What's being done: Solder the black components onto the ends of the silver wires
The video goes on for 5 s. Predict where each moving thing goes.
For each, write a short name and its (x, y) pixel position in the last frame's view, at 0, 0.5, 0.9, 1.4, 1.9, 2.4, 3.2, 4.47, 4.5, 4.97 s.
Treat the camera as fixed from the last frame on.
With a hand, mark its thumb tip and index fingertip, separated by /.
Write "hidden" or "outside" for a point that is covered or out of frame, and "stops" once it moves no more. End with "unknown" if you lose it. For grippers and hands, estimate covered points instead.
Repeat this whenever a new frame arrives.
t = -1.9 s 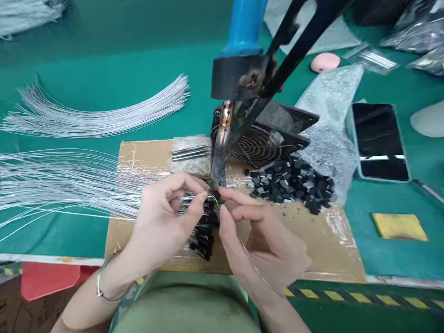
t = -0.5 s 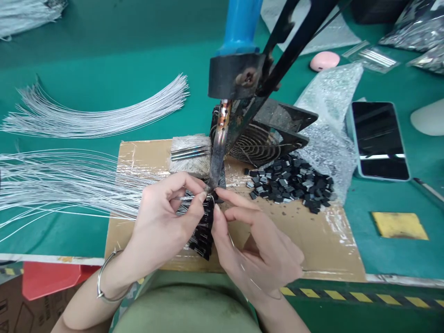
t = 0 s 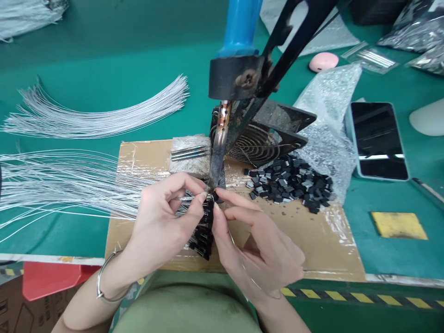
thin solder wire: (241, 259) (240, 260) (241, 260) (245, 253) (251, 245) (251, 243) hidden (335, 252) stops
left hand: (204, 197)/(205, 203) (207, 197)/(206, 202) (205, 197)/(205, 204) (206, 198)/(204, 203) (205, 193)/(203, 198) (206, 193)/(203, 198) (154, 175)/(161, 175) (139, 131)/(144, 134) (140, 131)/(144, 135) (119, 113)/(120, 116)
right hand: (217, 209)/(218, 218) (216, 208)/(219, 216) (216, 207)/(219, 215) (219, 210)/(220, 217) (220, 207)/(222, 213) (219, 207)/(223, 213) (357, 207)/(303, 188) (327, 201)/(288, 201) (326, 201)/(288, 201) (323, 201)/(284, 201)

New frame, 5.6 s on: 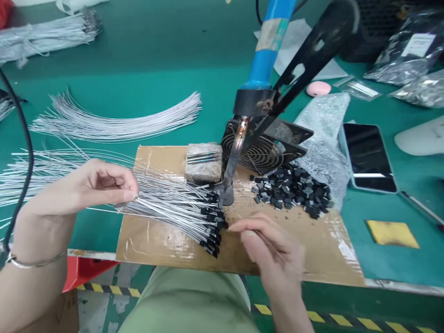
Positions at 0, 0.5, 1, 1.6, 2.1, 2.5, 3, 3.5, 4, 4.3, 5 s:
thin solder wire: (291, 249) (254, 247) (248, 248) (267, 217) (259, 236) (259, 235) (263, 236) stops
pair of silver wires: (114, 181) (140, 201) (140, 210) (143, 208) (147, 209) (148, 210) stops
left hand: (139, 197)/(127, 205) (159, 205)/(155, 214) (202, 224)/(205, 228) (213, 209)/(207, 221) (214, 211)/(209, 220) (214, 213)/(209, 224) (215, 216)/(209, 227) (214, 214)/(209, 225) (213, 213)/(210, 223) (213, 213)/(210, 224) (216, 212)/(212, 220)
right hand: (241, 230)/(232, 233) (215, 224)/(218, 236) (216, 225)/(218, 238) (285, 206)/(243, 210) (227, 217)/(219, 214) (226, 217)/(220, 216) (228, 219)/(222, 221) (230, 217)/(224, 220) (230, 216)/(222, 218) (229, 215)/(223, 220) (234, 213)/(224, 216)

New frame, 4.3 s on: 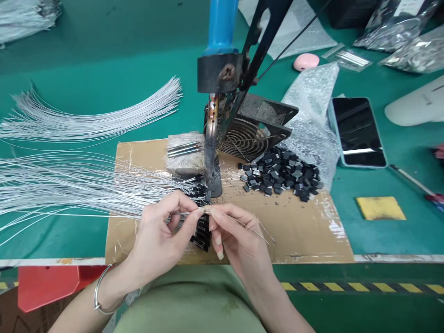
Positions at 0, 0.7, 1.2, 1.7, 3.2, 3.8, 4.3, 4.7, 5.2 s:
thin solder wire: (247, 228) (247, 229) (247, 231) (249, 225) (313, 241) (327, 233) (262, 227) (252, 229) (257, 234)
small black component: hidden hidden hidden hidden hidden (275, 193) (216, 205) (209, 207) (208, 202)
left hand: (197, 209)/(196, 221) (201, 207)/(197, 217) (199, 210)/(197, 219) (199, 212)/(198, 221) (194, 206)/(197, 212) (194, 205)/(197, 210) (197, 206)/(199, 213) (201, 206)/(202, 215) (202, 204)/(202, 212)
right hand: (213, 211)/(208, 216) (217, 208)/(208, 212) (211, 214)/(207, 215) (211, 214)/(209, 220) (273, 191)/(271, 191) (278, 191)/(281, 190) (220, 201)/(219, 200) (213, 206)/(211, 204) (238, 202)/(218, 189)

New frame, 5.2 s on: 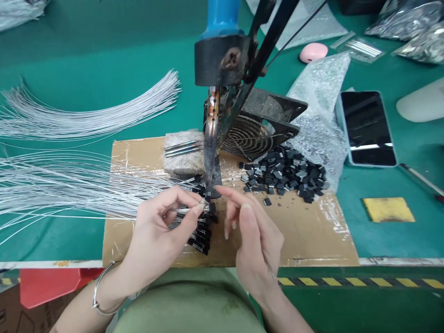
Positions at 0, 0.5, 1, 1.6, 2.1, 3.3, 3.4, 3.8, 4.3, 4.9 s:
thin solder wire: (260, 241) (266, 246) (259, 234) (261, 230) (262, 231) (258, 237) (258, 237) (257, 236) (255, 236) (253, 238)
small black component: (207, 205) (209, 199) (209, 189) stops
left hand: (201, 207)/(202, 216) (201, 199)/(199, 207) (202, 189)/(200, 196) (202, 185)/(200, 191) (201, 186)/(199, 192) stops
right hand: (239, 206)/(218, 191) (235, 208)/(237, 230) (228, 202)/(233, 221) (229, 197)/(234, 218) (228, 198)/(232, 219) (226, 203)/(227, 218) (225, 203)/(227, 219) (225, 204)/(227, 220) (226, 203)/(227, 220) (223, 207)/(227, 221)

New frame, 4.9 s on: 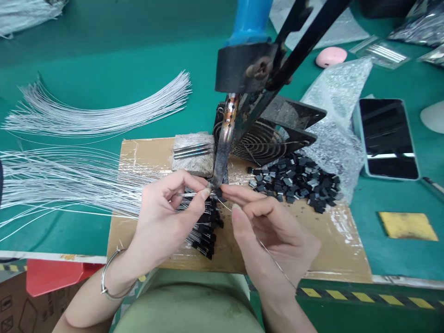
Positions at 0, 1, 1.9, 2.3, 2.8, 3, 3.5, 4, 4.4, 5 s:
thin solder wire: (263, 246) (261, 244) (260, 243) (256, 247) (252, 247) (252, 247) (252, 247) (252, 246) (252, 246) (302, 239)
pair of silver wires: (130, 216) (129, 216) (129, 216) (130, 215) (130, 213) (129, 213) (129, 213) (129, 213) (129, 213) (124, 209)
left hand: (209, 191)/(208, 198) (209, 193)/(208, 199) (208, 193)/(208, 199) (208, 192)/(208, 198) (207, 193)/(208, 201) (207, 194)/(208, 200) (207, 194)/(208, 202) (208, 194)/(209, 202) (206, 194)/(209, 203) (195, 197)/(200, 200)
right hand: (231, 212)/(235, 227) (234, 207)/(236, 226) (230, 210)/(234, 225) (227, 213)/(231, 225) (226, 212)/(228, 224) (226, 212)/(228, 224) (226, 212)/(228, 222) (226, 209)/(228, 221) (225, 210)/(227, 220) (291, 199)/(287, 203)

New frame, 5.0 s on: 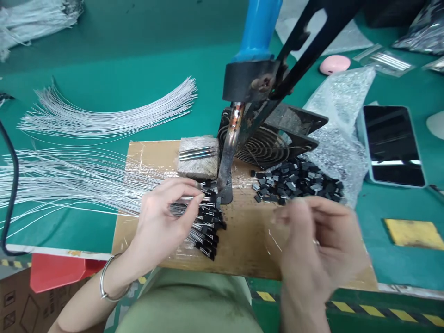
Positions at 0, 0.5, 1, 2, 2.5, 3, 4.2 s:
thin solder wire: (305, 242) (352, 222) (346, 224) (351, 238) (351, 239) (352, 237) (257, 258)
pair of silver wires: hidden hidden (122, 124) (123, 121) (121, 126) (98, 150) (135, 215)
left hand: (200, 198)/(204, 201) (149, 130)/(154, 130) (135, 114)/(140, 112) (138, 115)/(146, 115) (142, 122)/(147, 124) (116, 154)/(113, 162) (194, 238)/(204, 227)
right hand: (294, 203)/(290, 206) (374, 216)/(329, 205) (360, 207)/(321, 209) (344, 209)/(315, 214) (342, 208)/(313, 211) (402, 226)/(312, 217) (210, 230)/(214, 246)

